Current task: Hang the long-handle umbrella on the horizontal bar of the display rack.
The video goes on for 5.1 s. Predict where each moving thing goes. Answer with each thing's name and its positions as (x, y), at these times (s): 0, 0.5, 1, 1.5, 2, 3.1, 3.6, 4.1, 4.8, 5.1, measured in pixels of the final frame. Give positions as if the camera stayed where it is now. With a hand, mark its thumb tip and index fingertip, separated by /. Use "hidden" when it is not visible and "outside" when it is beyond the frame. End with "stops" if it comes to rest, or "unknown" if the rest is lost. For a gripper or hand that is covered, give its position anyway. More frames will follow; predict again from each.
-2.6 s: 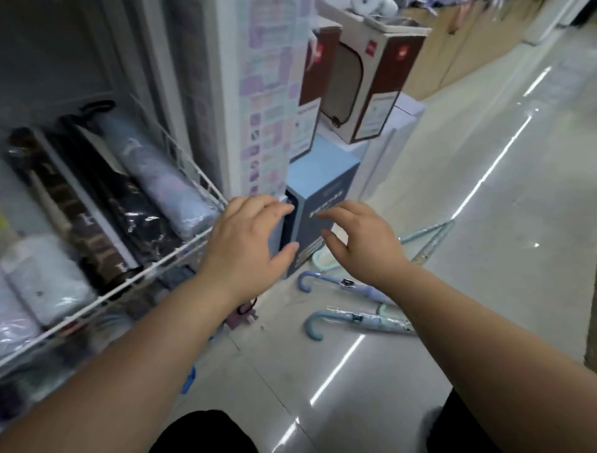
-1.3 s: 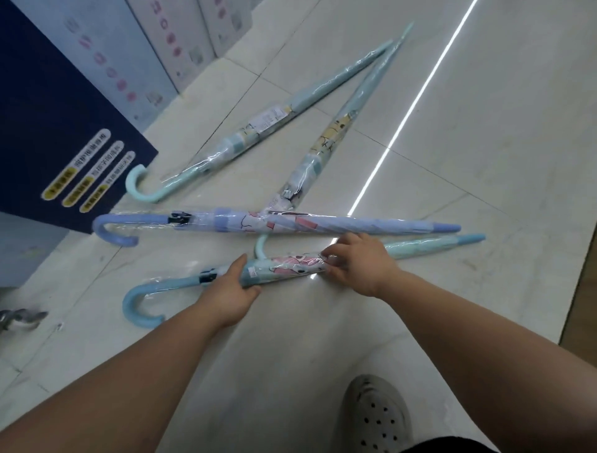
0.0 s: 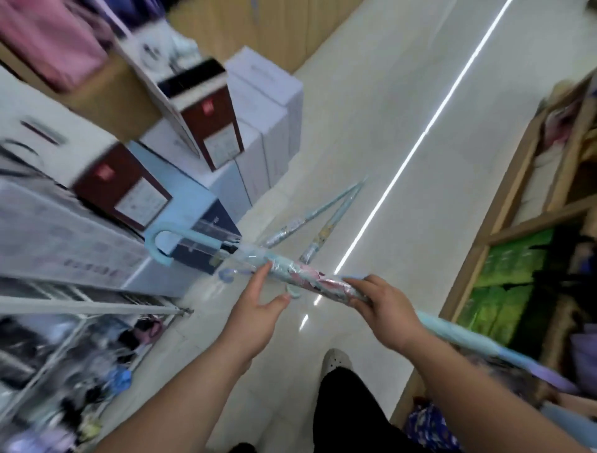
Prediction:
mint umbrella with pink cartoon and blue handle: (331, 286) (303, 154) hidden hidden hidden hidden hidden hidden hidden hidden
left hand: (288, 290)/(272, 255) (307, 232)/(241, 143) (85, 131)/outside unknown
right hand: (351, 297)/(342, 280) (341, 208)/(324, 173) unknown

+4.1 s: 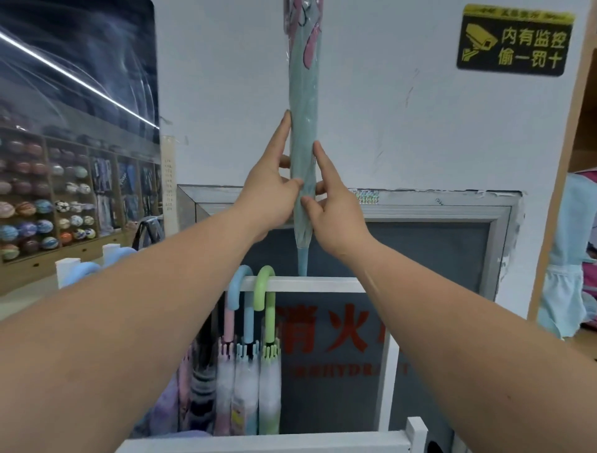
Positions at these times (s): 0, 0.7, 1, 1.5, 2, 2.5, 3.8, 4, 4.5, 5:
mint umbrella with pink cartoon and blue handle: (305, 28) (304, 117) (303, 140) (304, 198) (294, 227) (302, 261) (297, 328) (295, 336) (299, 367) (303, 371)
left hand: (297, 181)/(289, 111) (304, 205)/(287, 156) (302, 193)/(288, 140) (307, 240)/(289, 183) (292, 218)/(279, 182) (306, 245)/(305, 211) (296, 238)/(291, 202) (302, 250)/(299, 209) (283, 214)/(288, 205) (310, 178)/(305, 158)
right hand: (306, 193)/(317, 139) (301, 253)/(319, 193) (297, 266)/(316, 205) (304, 239)/(318, 196) (298, 264)/(305, 214) (307, 244)/(306, 223) (304, 255)/(304, 234) (310, 241)/(309, 229) (294, 268)/(299, 253) (296, 268)/(304, 249)

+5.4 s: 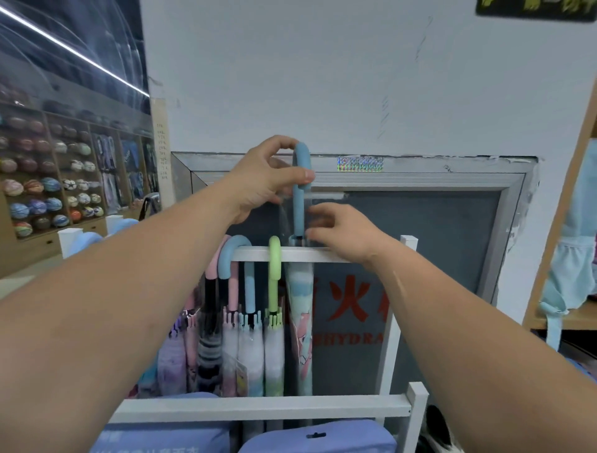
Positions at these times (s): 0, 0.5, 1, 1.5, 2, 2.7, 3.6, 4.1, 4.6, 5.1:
mint umbrella with pink cartoon and blue handle: (303, 355) (293, 392) (303, 388) (282, 387) (296, 371) stops
left hand: (315, 177)/(306, 153) (315, 264)/(308, 232) (302, 278)/(298, 234) (269, 276)/(272, 226) (313, 283)/(309, 213) outside outside outside outside outside
right hand: (307, 232)/(305, 215) (312, 235)/(307, 222) (302, 259)/(301, 238) (286, 256)/(284, 233) (348, 258)/(344, 229) outside unknown

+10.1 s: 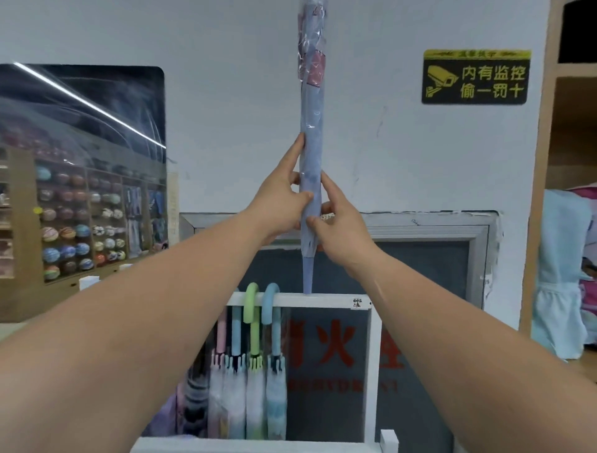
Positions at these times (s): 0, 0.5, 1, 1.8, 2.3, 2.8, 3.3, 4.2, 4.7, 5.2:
lavender long-handle umbrella: (313, 65) (306, 121) (297, 162) (313, 221) (296, 241) (300, 281) (300, 306) (308, 362) (297, 381) (299, 392)
left hand: (315, 188)/(300, 134) (305, 227)/(295, 178) (298, 222)/(287, 187) (303, 276)/(309, 234) (296, 224)/(287, 189) (305, 262)/(293, 215) (296, 242)/(294, 217) (305, 262)/(303, 246) (307, 278)/(306, 260) (309, 280)/(300, 264)
right hand: (311, 214)/(318, 169) (305, 250)/(313, 208) (301, 281)/(313, 223) (307, 262)/(314, 229) (302, 276)/(297, 247) (306, 261)/(307, 237) (301, 278)/(299, 258) (305, 272)/(304, 258) (327, 204)/(323, 204) (304, 225)/(308, 205)

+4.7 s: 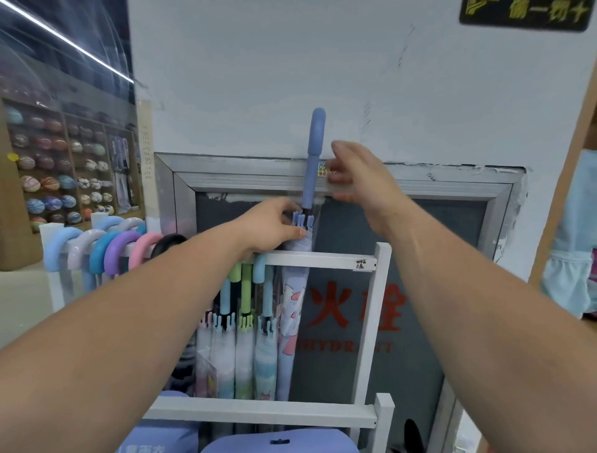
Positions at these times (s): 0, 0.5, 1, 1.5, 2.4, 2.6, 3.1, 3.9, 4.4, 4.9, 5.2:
lavender long-handle umbrella: (289, 341) (292, 355) (297, 395) (288, 394) (296, 379) (296, 379) hidden hidden hidden hidden hidden
left hand: (305, 235)/(304, 215) (307, 237)/(297, 219) (267, 234)/(282, 232) (266, 243)/(272, 230) outside outside outside outside outside outside unknown
right hand: (334, 147)/(328, 149) (305, 171)/(310, 148) (288, 264)/(293, 237) (294, 279)/(296, 240) outside outside unknown

